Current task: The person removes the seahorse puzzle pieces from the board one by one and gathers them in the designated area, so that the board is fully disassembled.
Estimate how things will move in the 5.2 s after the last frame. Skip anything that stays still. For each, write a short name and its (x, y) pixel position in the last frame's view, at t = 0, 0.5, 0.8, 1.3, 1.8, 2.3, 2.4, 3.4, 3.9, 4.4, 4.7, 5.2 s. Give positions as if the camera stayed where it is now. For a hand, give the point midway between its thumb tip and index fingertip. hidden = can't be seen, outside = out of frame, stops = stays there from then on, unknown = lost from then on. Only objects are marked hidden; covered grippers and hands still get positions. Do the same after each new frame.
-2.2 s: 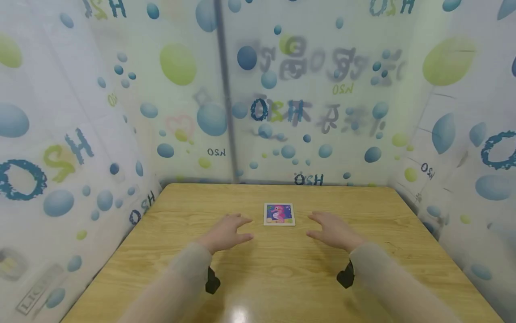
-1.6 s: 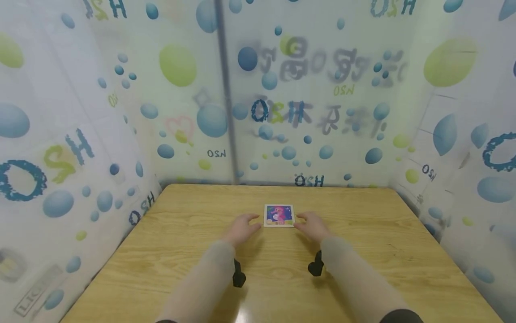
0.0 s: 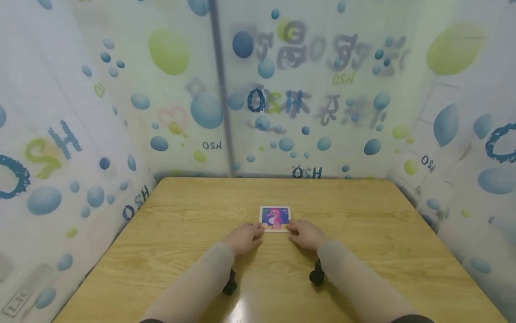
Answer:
white-framed seahorse puzzle board: (275, 219) (275, 226) (276, 231) (277, 237) stops
blue-green puzzle piece: (267, 213) (266, 219) (267, 224) (267, 229) stops
pink seahorse-head puzzle piece: (275, 213) (275, 219) (276, 224) (277, 229) (276, 230) (276, 230) (276, 230) hidden hidden hidden hidden hidden
dark blue puzzle piece: (284, 213) (285, 219) (285, 224) (286, 229) (286, 229) (286, 230) (286, 230) hidden hidden hidden hidden hidden
left hand: (260, 235) (259, 244) (260, 251) (261, 258) (263, 259) (274, 259) (274, 260) (274, 260) (270, 259) stops
right hand: (283, 232) (284, 240) (285, 247) (286, 254) (286, 256) (286, 256) (286, 256) (261, 231) stops

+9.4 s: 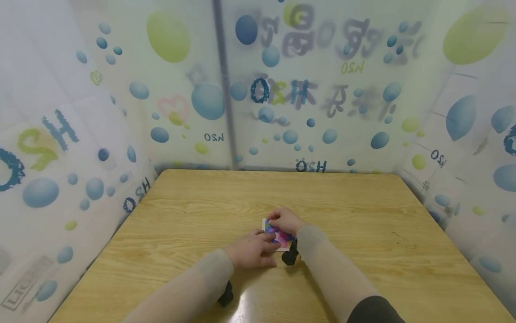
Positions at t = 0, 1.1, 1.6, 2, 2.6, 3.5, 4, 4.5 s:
blue-green puzzle piece: (270, 225) (270, 225) (270, 225) (270, 224) (271, 223) (282, 212) (313, 210) (317, 213)
right hand: (263, 221) (264, 223) (264, 224) (265, 222) (265, 221) (278, 210) (308, 207) (313, 211)

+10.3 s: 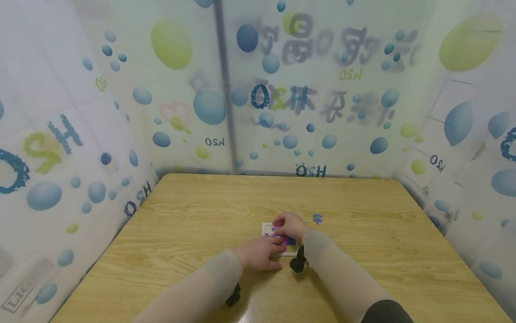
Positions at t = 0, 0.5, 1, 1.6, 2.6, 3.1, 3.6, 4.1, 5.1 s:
pink seahorse-head puzzle piece: (277, 229) (278, 228) (278, 228) (279, 229) (279, 228) (279, 228) (279, 228) (279, 229) (315, 217)
right hand: (269, 229) (270, 229) (271, 228) (272, 227) (273, 227) (273, 225) (273, 225) (274, 225) (310, 214)

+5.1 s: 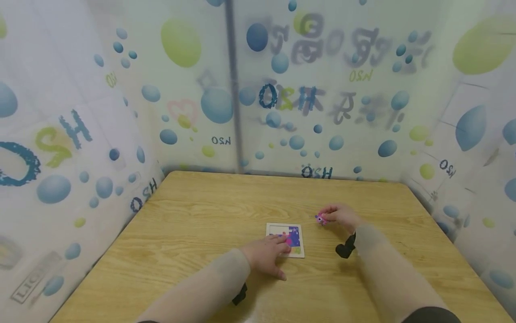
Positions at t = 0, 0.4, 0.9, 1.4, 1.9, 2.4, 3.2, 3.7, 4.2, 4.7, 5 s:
pink seahorse-head puzzle piece: (322, 219) (335, 220) (340, 221) stops
right hand: (316, 215) (331, 219) (334, 220) (331, 217) (299, 216) (286, 230) (288, 233) (287, 234) (286, 234) (286, 233) (286, 229)

